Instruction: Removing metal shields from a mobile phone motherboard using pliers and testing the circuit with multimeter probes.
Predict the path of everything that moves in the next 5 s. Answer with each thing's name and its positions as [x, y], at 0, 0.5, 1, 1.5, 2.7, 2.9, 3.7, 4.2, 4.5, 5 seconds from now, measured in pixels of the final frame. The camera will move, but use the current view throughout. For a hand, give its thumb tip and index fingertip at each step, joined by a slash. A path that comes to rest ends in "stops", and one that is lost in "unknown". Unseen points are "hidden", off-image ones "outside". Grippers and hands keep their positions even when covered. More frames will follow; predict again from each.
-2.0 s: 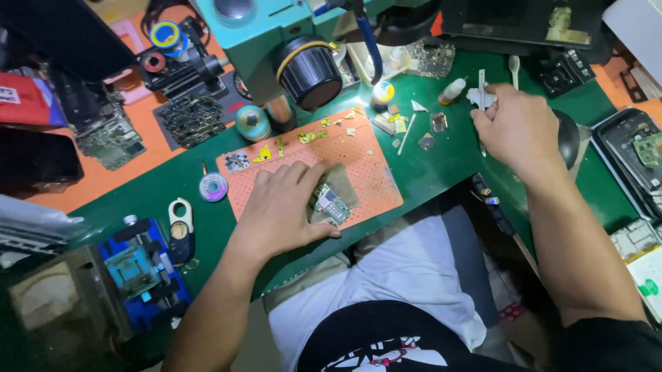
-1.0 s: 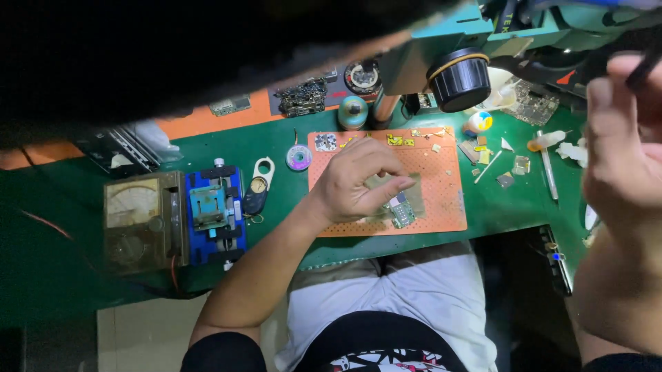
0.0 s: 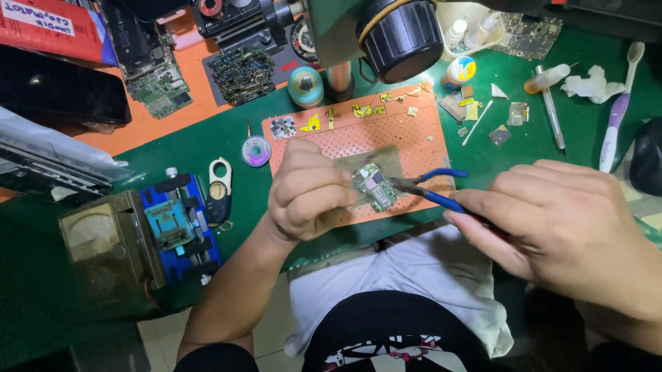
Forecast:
blue-handled cutting pliers: [424, 188] [411, 209] [418, 254] [398, 280] [409, 327] [406, 315] [467, 217] [482, 213] [619, 99] [619, 97]
small green phone motherboard: [375, 187] [375, 187] [375, 187] [375, 187] [375, 187] [375, 187] [384, 198] [384, 194] [382, 194] [386, 199]
left hand: [351, 211]/[351, 191] [385, 217]/[368, 131] [359, 228]/[359, 151] [385, 285]/[428, 265] [393, 321]/[380, 296] [378, 308]/[366, 300] [380, 213]/[378, 189] [378, 214]/[368, 168] [387, 214]/[369, 162] [385, 244]/[373, 198]
right hand: [451, 220]/[457, 198] [448, 229]/[444, 208] [440, 265]/[443, 243] [413, 305]/[406, 294] [430, 335]/[425, 337] [428, 323]/[392, 297] [464, 236]/[468, 208] [484, 226]/[479, 202] [597, 118]/[643, 83] [604, 97]/[650, 78]

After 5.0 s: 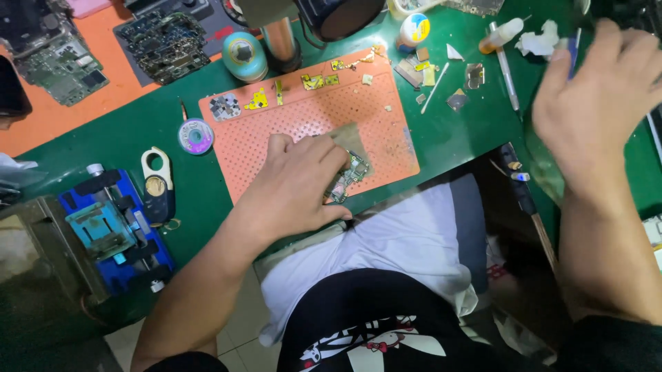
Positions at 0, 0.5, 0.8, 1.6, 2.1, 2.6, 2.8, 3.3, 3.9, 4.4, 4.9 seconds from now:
blue-handled cutting pliers: [574, 46] [428, 169] [408, 170] [405, 106] [408, 102] [392, 144] [387, 147] [388, 150] [416, 127] [391, 140] [387, 143]
small green phone motherboard: [349, 174] [327, 147] [326, 145] [365, 170] [355, 175] [337, 172] [342, 174] [341, 178] [337, 177] [342, 174] [346, 174]
left hand: [351, 221]/[335, 174] [300, 151]/[313, 144] [301, 147]/[312, 140] [362, 201]/[367, 131] [333, 178]/[356, 133] [321, 196]/[316, 144] [328, 200]/[322, 149] [328, 200]/[324, 146] [315, 192]/[323, 138] [324, 189]/[323, 138] [331, 191]/[334, 135]
right hand: [559, 48]/[603, 24] [437, 183]/[416, 158] [416, 180]/[396, 165] [383, 136]/[383, 118] [384, 139]/[389, 107] [388, 165]/[397, 114] [383, 166]/[396, 117] [387, 165]/[394, 124] [418, 147]/[419, 99] [392, 163]/[386, 115] [387, 158]/[396, 127]

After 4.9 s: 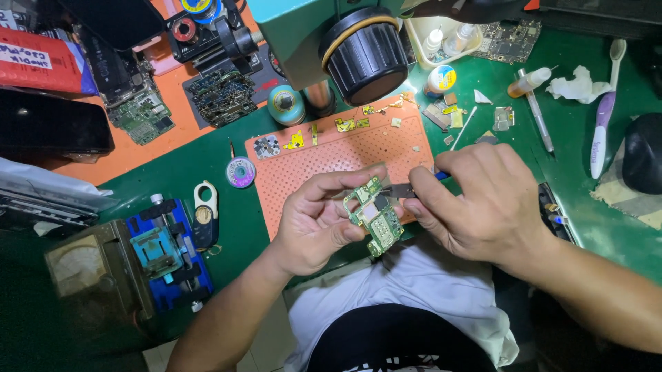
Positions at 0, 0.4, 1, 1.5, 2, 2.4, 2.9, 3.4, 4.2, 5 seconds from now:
blue-handled cutting pliers: [412, 190] [408, 178] [425, 188] [425, 199] [414, 205] [411, 205] [417, 209] [410, 204] [435, 183] [408, 202]
small green phone motherboard: [373, 216] [377, 199] [365, 213] [367, 220] [365, 222] [364, 222] [373, 226] [366, 221] [357, 211] [361, 216]
left hand: [358, 233]/[363, 181] [367, 208]/[368, 165] [343, 217]/[369, 169] [347, 225]/[373, 180] [352, 222]/[377, 185] [352, 220]/[370, 188] [369, 223]/[381, 194] [358, 214]/[376, 187] [341, 198]/[371, 172] [347, 211]/[373, 176]
right hand: [411, 204]/[421, 175] [404, 186]/[417, 174] [418, 206]/[428, 161] [422, 215]/[430, 171] [404, 217]/[421, 183] [401, 217]/[423, 191] [411, 217]/[427, 196] [402, 209]/[425, 189] [442, 207]/[442, 153] [408, 216]/[423, 177]

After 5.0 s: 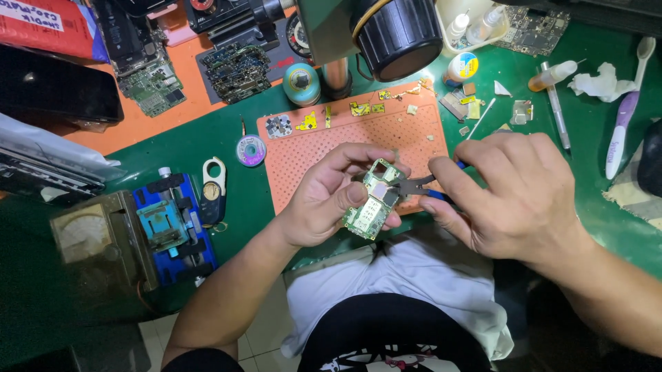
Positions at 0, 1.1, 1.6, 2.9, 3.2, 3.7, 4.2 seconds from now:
blue-handled cutting pliers: [422, 187] [422, 192] [421, 186] [437, 189] [440, 183] [442, 180] [436, 183]
small green phone motherboard: [373, 198] [374, 203] [375, 196] [385, 203] [386, 202] [386, 206] [386, 199]
left hand: [361, 191]/[387, 159] [361, 200]/[386, 166] [364, 188]/[379, 162] [366, 217]/[366, 173] [368, 216]/[366, 174] [368, 229]/[355, 184] [374, 226]/[359, 174]
right hand: [421, 202]/[439, 163] [423, 205]/[440, 170] [415, 200]/[442, 170] [432, 200]/[455, 160] [440, 193]/[460, 154] [445, 188]/[462, 158] [441, 193]/[453, 160]

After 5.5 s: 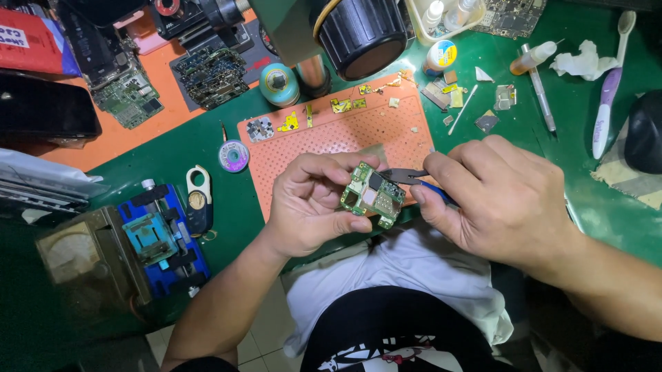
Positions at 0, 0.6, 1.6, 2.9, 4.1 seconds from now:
blue-handled cutting pliers: [415, 178] [415, 178] [414, 179] [411, 196] [418, 173]
small green phone motherboard: [372, 195] [369, 194] [371, 197] [359, 211] [346, 170]
left hand: [365, 228]/[342, 181] [356, 213]/[339, 168] [365, 226]/[342, 179] [350, 219]/[346, 174] [356, 177]/[364, 164]
right hand: [420, 185]/[428, 168] [423, 186]/[431, 166] [421, 186]/[430, 166] [413, 200]/[423, 180] [420, 191]/[389, 161]

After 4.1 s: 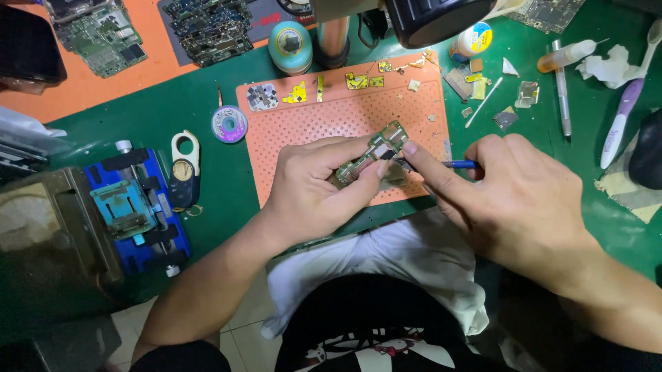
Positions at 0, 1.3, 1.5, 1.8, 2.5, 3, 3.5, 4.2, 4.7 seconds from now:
blue-handled cutting pliers: [440, 165] [443, 187] [451, 191] [447, 185] [449, 180] [450, 181] [451, 173] [454, 184] [450, 182]
small green phone motherboard: [371, 154] [373, 191] [375, 207] [381, 201] [394, 205] [390, 202] [378, 191] [379, 197] [388, 202]
left hand: [382, 163]/[392, 149] [368, 172]/[407, 137] [362, 191]/[398, 171] [362, 189]/[399, 160] [373, 207]/[400, 160] [368, 206]/[399, 159] [352, 181]/[386, 142] [351, 181]/[391, 150] [362, 203]/[384, 161]
right hand: [439, 184]/[412, 149] [458, 188]/[411, 177] [474, 194]/[426, 174] [457, 204]/[445, 164] [458, 195]/[448, 157] [460, 198]/[446, 157] [456, 189]/[451, 146] [462, 199]/[449, 157] [455, 192]/[450, 164]

